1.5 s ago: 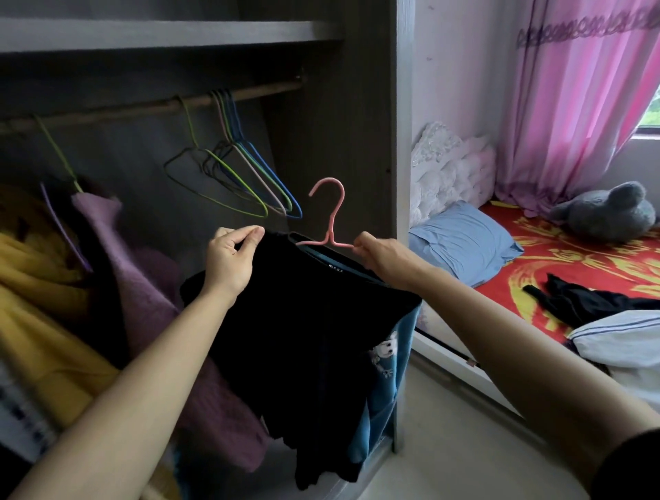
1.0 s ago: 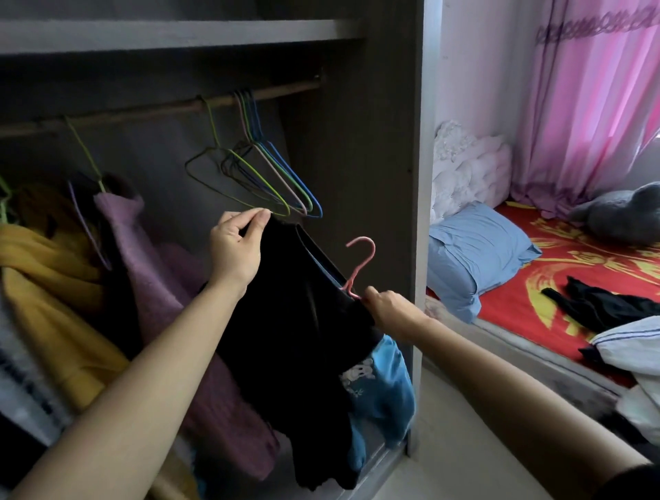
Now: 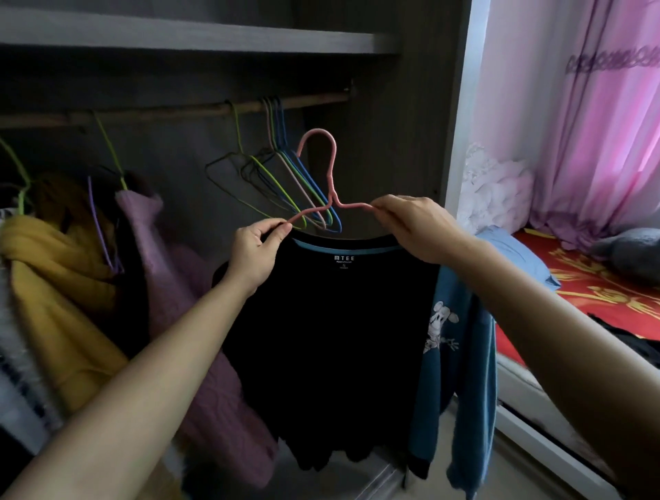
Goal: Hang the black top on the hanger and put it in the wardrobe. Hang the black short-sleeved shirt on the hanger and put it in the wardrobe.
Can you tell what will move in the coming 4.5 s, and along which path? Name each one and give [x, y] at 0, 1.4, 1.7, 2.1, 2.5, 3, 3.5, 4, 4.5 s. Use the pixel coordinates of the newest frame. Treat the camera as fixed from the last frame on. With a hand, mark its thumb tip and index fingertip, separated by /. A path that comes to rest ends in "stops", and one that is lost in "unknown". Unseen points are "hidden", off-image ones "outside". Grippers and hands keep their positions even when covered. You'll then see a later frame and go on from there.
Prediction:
black top with blue sleeves: [345, 345] [204, 274] [187, 297] stops
pink hanger: [333, 204] [163, 163] [171, 180] stops
left hand: [287, 224]/[291, 225] [114, 155]/[91, 112] [141, 168]/[129, 152] [299, 352]/[292, 316] outside unknown
right hand: [374, 211]/[373, 211] [177, 189]/[176, 199] [213, 208]/[224, 199] [396, 405]/[414, 377] outside unknown

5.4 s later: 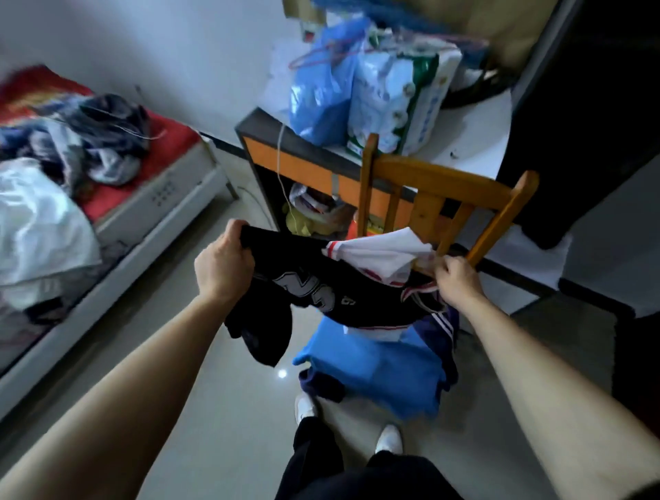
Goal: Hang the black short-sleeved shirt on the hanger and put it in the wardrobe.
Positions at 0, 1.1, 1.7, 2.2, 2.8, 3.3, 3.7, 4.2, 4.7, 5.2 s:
black short-sleeved number 23 shirt: [330, 283] outside outside outside outside outside outside outside hidden hidden
right hand: [434, 257]/[433, 274] outside unknown

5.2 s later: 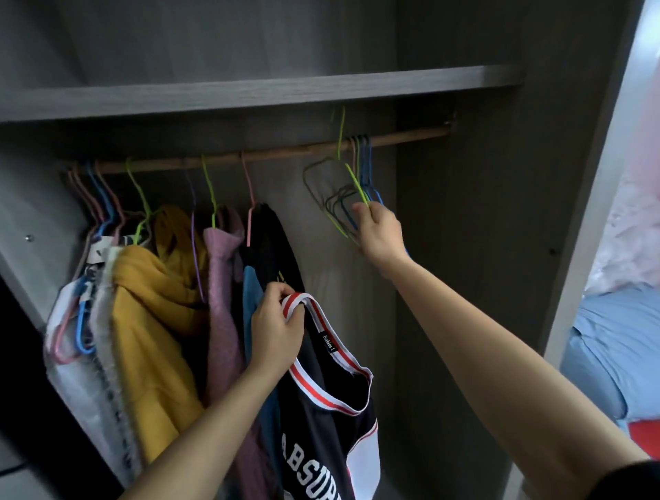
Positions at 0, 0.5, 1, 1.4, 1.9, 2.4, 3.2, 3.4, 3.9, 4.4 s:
black short-sleeved number 23 shirt: [325, 428] [335, 439] [354, 443] [381, 441] [392, 450] [387, 440] [377, 445] [369, 438] [361, 432] [385, 431]
lime green hanger: [342, 165] [414, 352] [459, 397] [447, 366] [433, 360] [429, 361] [436, 347] [425, 333] [404, 330] [389, 308]
left hand: [297, 306]/[294, 298] [318, 314]/[315, 309] [352, 323]/[348, 325] [377, 338]/[373, 336] [377, 322]/[378, 322] [402, 343]/[403, 341] [388, 290]/[370, 314] [390, 291]/[356, 307] [381, 300]/[341, 303] [358, 286]/[327, 296]
right hand: [358, 205]/[351, 218] [408, 342]/[399, 348] [444, 387]/[433, 395] [437, 348]/[423, 360] [420, 346]/[411, 361] [417, 341]/[410, 357] [452, 350]/[393, 388] [420, 439]/[398, 414] [408, 444]/[416, 448] [481, 428]/[486, 428]

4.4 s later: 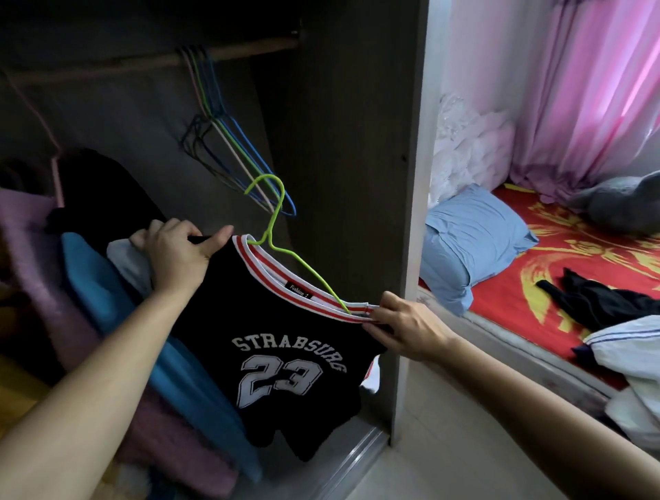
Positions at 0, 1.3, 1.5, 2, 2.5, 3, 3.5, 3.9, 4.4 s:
black short-sleeved number 23 shirt: [284, 356] [319, 316] [294, 313] [247, 312] [135, 230] [144, 276] stops
lime green hanger: [268, 242] [275, 172] [254, 164] [199, 166] [86, 81] [105, 141] [105, 141] [105, 141] hidden
left hand: [229, 226]/[198, 246] [236, 203]/[238, 198] [198, 195]/[201, 190] [95, 156]/[77, 117] [65, 153]/[60, 170] [50, 156]/[37, 147] [140, 244]/[119, 211] [294, 362]/[295, 328] outside
right hand: [365, 323]/[371, 321] [314, 168]/[318, 175] [301, 160]/[302, 166] [235, 160]/[255, 177] [114, 95]/[123, 112] [107, 127]/[119, 125] [230, 259]/[238, 223] [378, 383]/[402, 347] outside

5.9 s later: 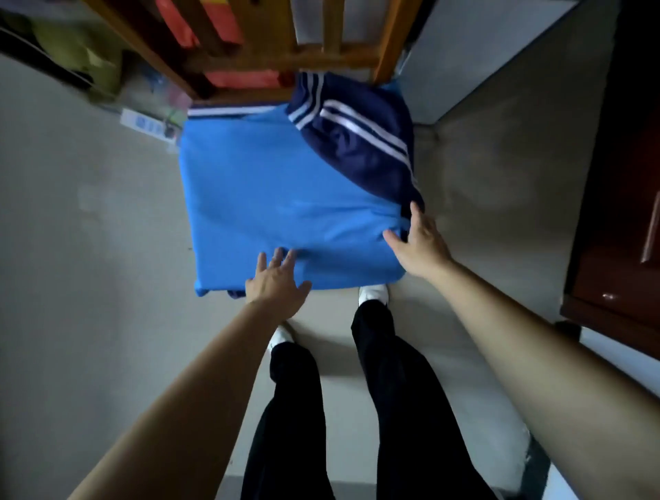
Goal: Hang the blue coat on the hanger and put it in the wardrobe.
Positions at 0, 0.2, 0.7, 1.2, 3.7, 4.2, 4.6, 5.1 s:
blue coat with navy striped sleeves: [299, 196] [296, 185] [311, 200] [288, 191] outside [27, 210] outside outside
left hand: [306, 280]/[291, 250] [294, 286]/[285, 258] [249, 276]/[249, 277] unknown
right hand: [386, 232]/[414, 205] [392, 231]/[401, 224] [392, 252]/[397, 264] [322, 245]/[361, 183] unknown

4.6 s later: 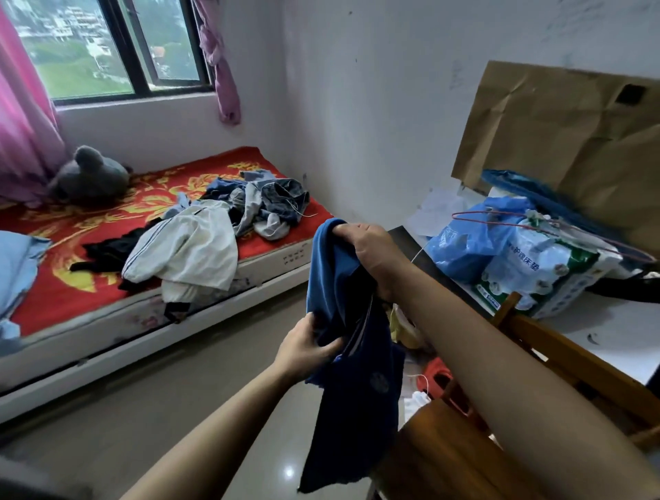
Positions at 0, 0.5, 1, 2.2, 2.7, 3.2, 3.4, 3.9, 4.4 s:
blue coat with navy striped sleeves: [351, 356] [256, 341] [160, 322] outside hidden hidden hidden outside outside
left hand: [343, 340]/[328, 328] [188, 292]/[188, 295] [108, 320]/[58, 327] outside unknown
right hand: [329, 227]/[329, 242] [291, 270]/[270, 241] [78, 263]/[113, 264] outside unknown

